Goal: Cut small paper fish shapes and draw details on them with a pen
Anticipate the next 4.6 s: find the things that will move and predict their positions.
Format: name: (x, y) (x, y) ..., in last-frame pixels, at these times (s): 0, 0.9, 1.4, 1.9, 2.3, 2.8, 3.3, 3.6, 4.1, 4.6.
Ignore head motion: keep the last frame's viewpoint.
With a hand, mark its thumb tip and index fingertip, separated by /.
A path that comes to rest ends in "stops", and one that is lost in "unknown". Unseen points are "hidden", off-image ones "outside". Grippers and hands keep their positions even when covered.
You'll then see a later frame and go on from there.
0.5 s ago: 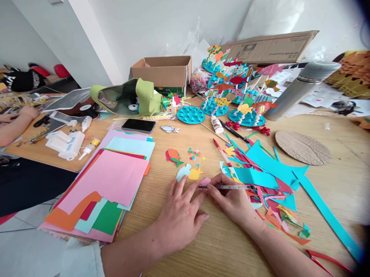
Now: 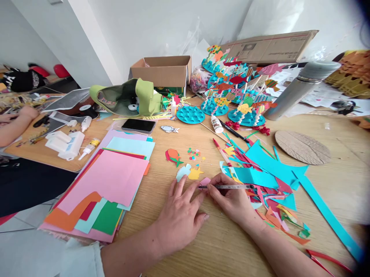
clear pen with black tip: (227, 186) (230, 185) (228, 186) (233, 186) (240, 187) (237, 185) (235, 188) (231, 186) stops
left hand: (208, 214)/(209, 191) (206, 213)/(210, 190) (205, 213)/(209, 190) (205, 212)/(209, 190) (204, 210)/(207, 194) (202, 208)/(206, 195) (202, 205)/(204, 194) (202, 206)/(202, 196) stops
right hand: (208, 184)/(209, 189) (208, 182)/(213, 189) (207, 184)/(210, 189) (211, 182)/(215, 188) (217, 180)/(220, 186) (214, 179)/(219, 185) (211, 183)/(215, 188) (209, 182)/(213, 189) stops

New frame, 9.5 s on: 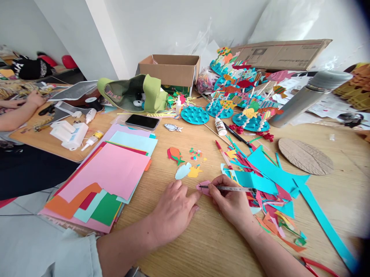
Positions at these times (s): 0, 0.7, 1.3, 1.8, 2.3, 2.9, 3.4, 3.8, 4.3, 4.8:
clear pen with black tip: (228, 188) (229, 188) (228, 188) (228, 188) (228, 188) (228, 188) (232, 188) (229, 188) (239, 190) (237, 187)
right hand: (205, 183)/(210, 189) (206, 182)/(210, 188) (206, 183)/(211, 189) (206, 183)/(211, 189) (206, 183)/(211, 189) (206, 183)/(210, 188) (209, 182)/(213, 189) (206, 183)/(211, 189) (216, 181)/(220, 187) (215, 179)/(219, 186)

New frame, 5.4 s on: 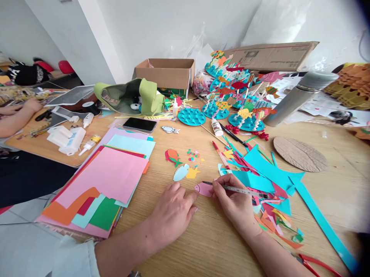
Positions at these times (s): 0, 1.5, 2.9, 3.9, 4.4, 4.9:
clear pen with black tip: (232, 189) (226, 189) (226, 188) (226, 189) (244, 190) (248, 192)
right hand: (213, 181)/(216, 188) (206, 185)/(210, 191) (206, 184)/(209, 190) (206, 185)/(209, 191) (223, 176)/(224, 177) (229, 175)/(228, 174)

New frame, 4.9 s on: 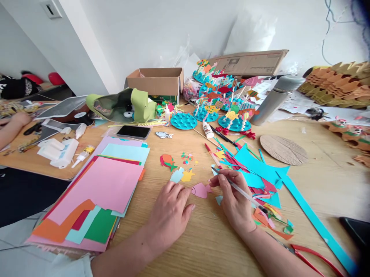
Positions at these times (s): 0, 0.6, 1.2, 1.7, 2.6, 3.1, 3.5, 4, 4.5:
clear pen with black tip: (238, 189) (234, 188) (234, 189) (233, 190) (231, 190) (231, 190) (230, 189) (230, 190) (218, 193)
pink paper fish: (201, 190) (200, 190) (203, 191) (204, 192) (175, 199) (159, 186) stops
light blue paper fish: (177, 175) (177, 175) (177, 175) (177, 175) (177, 175) (177, 175) (177, 176) (180, 180) (188, 184)
left hand: (191, 204)/(194, 192) (203, 215)/(206, 193) (206, 214)/(206, 197) (212, 221)/(215, 195) (173, 220)/(180, 205) (171, 186)/(166, 184) (177, 183)/(172, 179) (174, 183)/(174, 181) (180, 186)/(181, 186)
right hand: (220, 175)/(220, 174) (217, 175)/(215, 173) (217, 176)/(216, 174) (220, 175)/(215, 173) (218, 177)/(214, 175) (217, 177)/(213, 176) (216, 176)/(211, 175) (215, 177)/(211, 175) (199, 188)/(200, 176)

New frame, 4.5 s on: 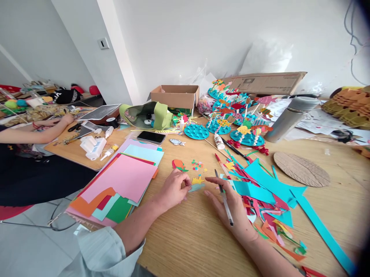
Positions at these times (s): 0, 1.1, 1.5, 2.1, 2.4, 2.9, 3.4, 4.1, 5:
clear pen with black tip: (224, 197) (225, 202) (228, 207) (232, 207) (224, 203) (220, 200) (220, 200) (219, 202) (226, 190)
light blue paper fish: (196, 187) (203, 205) (205, 204) (201, 196) (202, 190) stops
left hand: (189, 188)/(189, 188) (180, 193)/(181, 194) (200, 218)/(200, 206) (212, 233)/(206, 205) (213, 226)/(209, 199) (219, 231)/(209, 201) (218, 221)/(207, 197) (220, 231)/(209, 204) (219, 231)/(208, 208)
right hand: (206, 190)/(208, 180) (211, 191)/(209, 187) (216, 192)/(210, 190) (217, 190)/(212, 189) (212, 190)/(208, 189) (208, 188)/(207, 188) (210, 188)/(207, 188) (208, 190)/(206, 189) (206, 185)/(209, 188)

